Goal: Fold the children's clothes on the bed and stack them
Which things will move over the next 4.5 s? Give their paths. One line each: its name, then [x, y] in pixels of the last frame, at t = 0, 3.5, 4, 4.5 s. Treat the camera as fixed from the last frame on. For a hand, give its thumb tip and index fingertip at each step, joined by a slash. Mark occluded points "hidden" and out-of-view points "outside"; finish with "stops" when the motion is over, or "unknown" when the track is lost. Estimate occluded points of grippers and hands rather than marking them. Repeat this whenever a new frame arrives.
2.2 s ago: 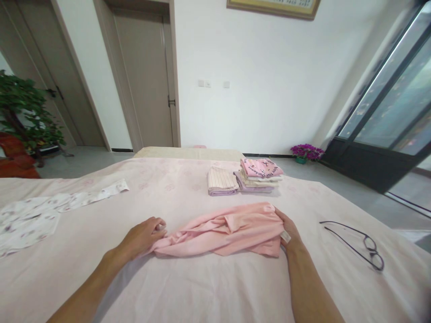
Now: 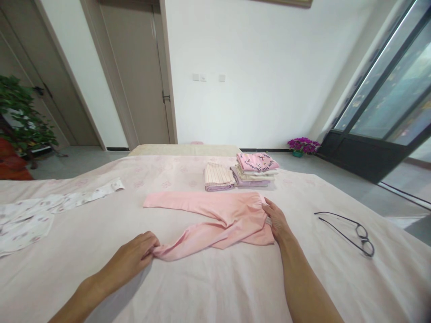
pink children's leggings: [219, 221] [202, 187] [208, 230] [209, 227]
right hand: [261, 205]/[261, 197] [283, 206]/[284, 204] [262, 204]/[261, 203] [260, 203]/[262, 205]

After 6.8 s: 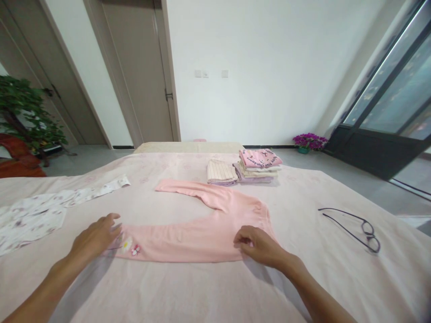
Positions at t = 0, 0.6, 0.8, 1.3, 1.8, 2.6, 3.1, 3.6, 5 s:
left hand: [122, 225]/[120, 218] [180, 253]/[190, 231] [176, 227]/[183, 225] [197, 202]/[204, 195] [201, 199]/[200, 202] [169, 187]/[167, 181] [167, 186]/[163, 181] stops
right hand: [244, 245]/[238, 246] [244, 232]/[238, 222] [250, 204]/[244, 205] [236, 207]/[234, 199] [237, 207]/[235, 198] [244, 204]/[246, 195] stops

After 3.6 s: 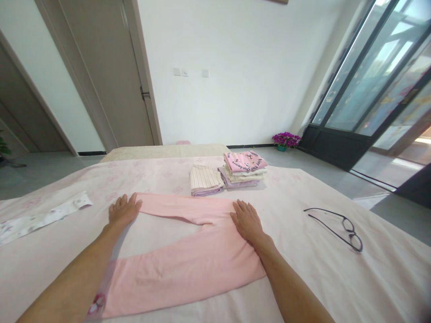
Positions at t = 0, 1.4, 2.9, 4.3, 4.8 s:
pink children's leggings: [195, 250] [196, 249] [197, 249] [188, 255] [178, 267]
right hand: [234, 213]/[234, 204] [233, 213]/[234, 204] [234, 212]/[236, 202] [246, 211]/[242, 209] [253, 246]/[256, 251]

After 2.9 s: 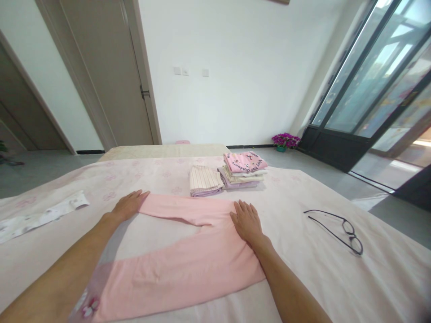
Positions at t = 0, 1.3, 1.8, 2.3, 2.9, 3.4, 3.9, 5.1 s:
pink children's leggings: [195, 251] [186, 258] [176, 270] [174, 274] [173, 280] [181, 268] [181, 252] [183, 251]
right hand: [233, 213]/[235, 203] [245, 212]/[242, 210] [253, 249]/[255, 253] [261, 264]/[256, 263] [278, 278]/[271, 283] [256, 241]/[259, 238] [248, 226]/[248, 215] [254, 236]/[249, 217]

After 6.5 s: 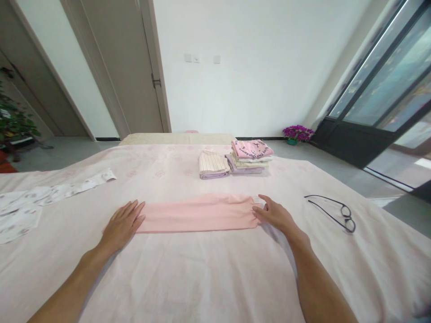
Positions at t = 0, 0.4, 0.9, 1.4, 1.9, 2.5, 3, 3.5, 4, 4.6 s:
left hand: [142, 217]/[144, 204] [142, 217]/[143, 204] [141, 217]/[143, 204] [142, 217]/[143, 204] [142, 217]/[143, 204] [142, 217]/[143, 204] [142, 217]/[143, 204] [142, 217]/[144, 204] [165, 216]/[169, 206] [218, 211]/[217, 198]
right hand: [256, 207]/[260, 197] [257, 201]/[258, 187] [256, 208]/[259, 198] [259, 207]/[260, 197] [257, 201]/[260, 187] [256, 209]/[257, 194] [242, 206]/[243, 192] [240, 209]/[242, 195] stops

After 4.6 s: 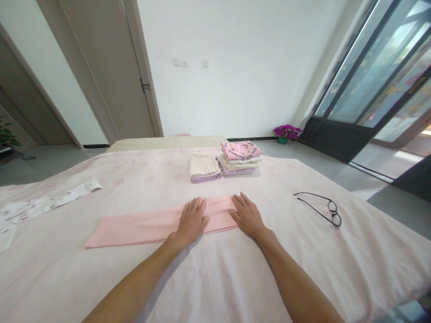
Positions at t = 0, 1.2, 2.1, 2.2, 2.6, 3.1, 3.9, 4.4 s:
left hand: [208, 215]/[207, 202] [198, 214]/[193, 210] [196, 199]/[199, 194] [194, 196]/[197, 193] [206, 203]/[209, 198] [200, 215]/[204, 202] [142, 214]/[138, 206] [116, 216]/[119, 210]

